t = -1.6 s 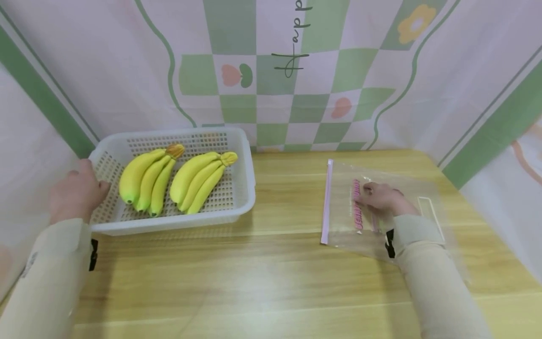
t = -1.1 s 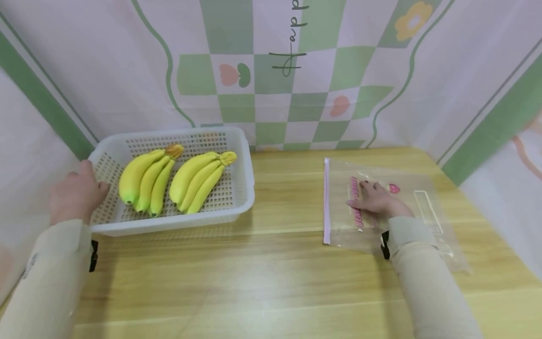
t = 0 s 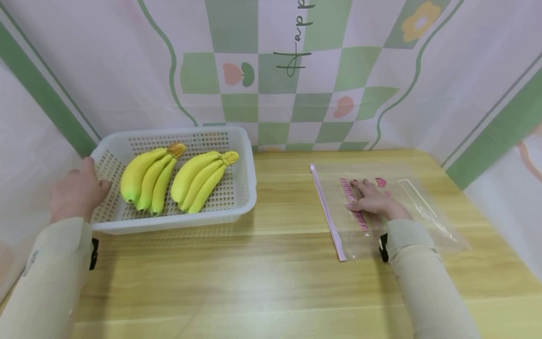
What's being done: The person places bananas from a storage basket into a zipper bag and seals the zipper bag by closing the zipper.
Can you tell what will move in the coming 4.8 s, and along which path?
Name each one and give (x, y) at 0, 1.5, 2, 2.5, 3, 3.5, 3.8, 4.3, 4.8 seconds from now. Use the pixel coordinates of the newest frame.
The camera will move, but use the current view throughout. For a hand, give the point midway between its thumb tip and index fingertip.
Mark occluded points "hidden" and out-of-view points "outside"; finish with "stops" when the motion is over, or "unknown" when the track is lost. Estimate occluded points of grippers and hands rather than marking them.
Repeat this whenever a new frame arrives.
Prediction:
clear zipper bag with pink seal: (383, 205) (381, 205) (381, 205) (381, 204) (375, 198) (374, 192) (369, 190) (369, 186) (370, 183)
right hand: (359, 193) (329, 204) (329, 206) (336, 211) (335, 204) (342, 190) (344, 187) (353, 176) (358, 176)

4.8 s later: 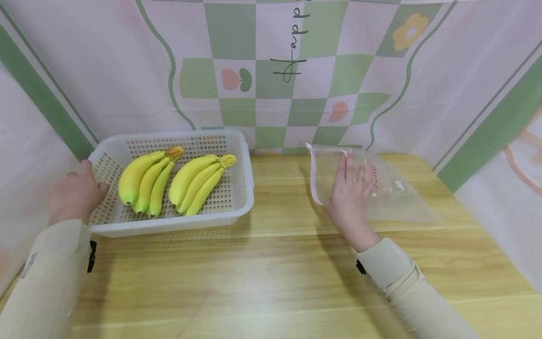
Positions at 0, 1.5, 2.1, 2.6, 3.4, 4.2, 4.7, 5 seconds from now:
left hand: (107, 177) (108, 174) (110, 158) (162, 148) (202, 165) (205, 171) stops

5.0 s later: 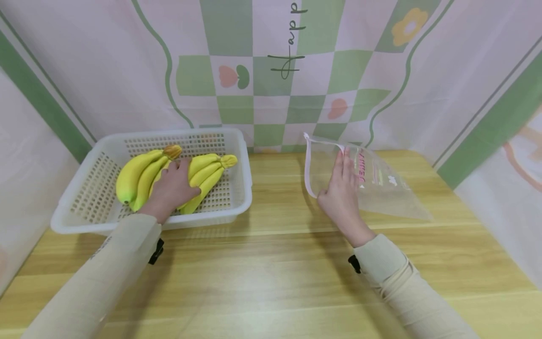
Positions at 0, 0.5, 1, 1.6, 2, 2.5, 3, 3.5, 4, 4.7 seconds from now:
banana bunch with yellow stem: (197, 181) (197, 181) (197, 181) (196, 180) (194, 179) (194, 173) (194, 165) (206, 152) (233, 143) (265, 142)
left hand: (204, 172) (204, 174) (205, 174) (202, 171) (199, 171) (201, 167) (199, 159) (208, 147) (231, 141) (257, 144)

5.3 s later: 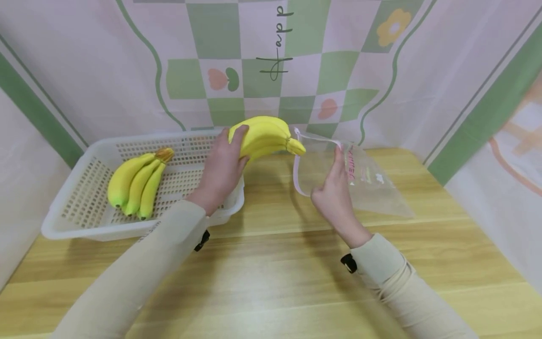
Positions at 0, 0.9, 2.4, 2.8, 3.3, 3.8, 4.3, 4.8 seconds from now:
banana bunch with yellow stem: (264, 137) (285, 145) (297, 163) (303, 172) (308, 173) (308, 182) (314, 183) (317, 181)
left hand: (258, 143) (282, 149) (295, 160) (299, 158) (296, 158) (300, 168) (298, 166) (299, 175)

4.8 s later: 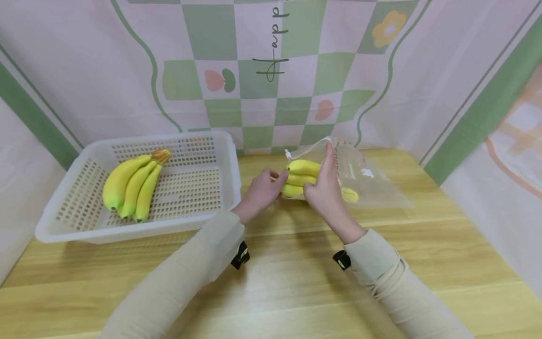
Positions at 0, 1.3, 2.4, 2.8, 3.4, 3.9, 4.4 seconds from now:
left hand: (295, 176) (240, 153) (145, 166) (132, 173) (136, 185) stops

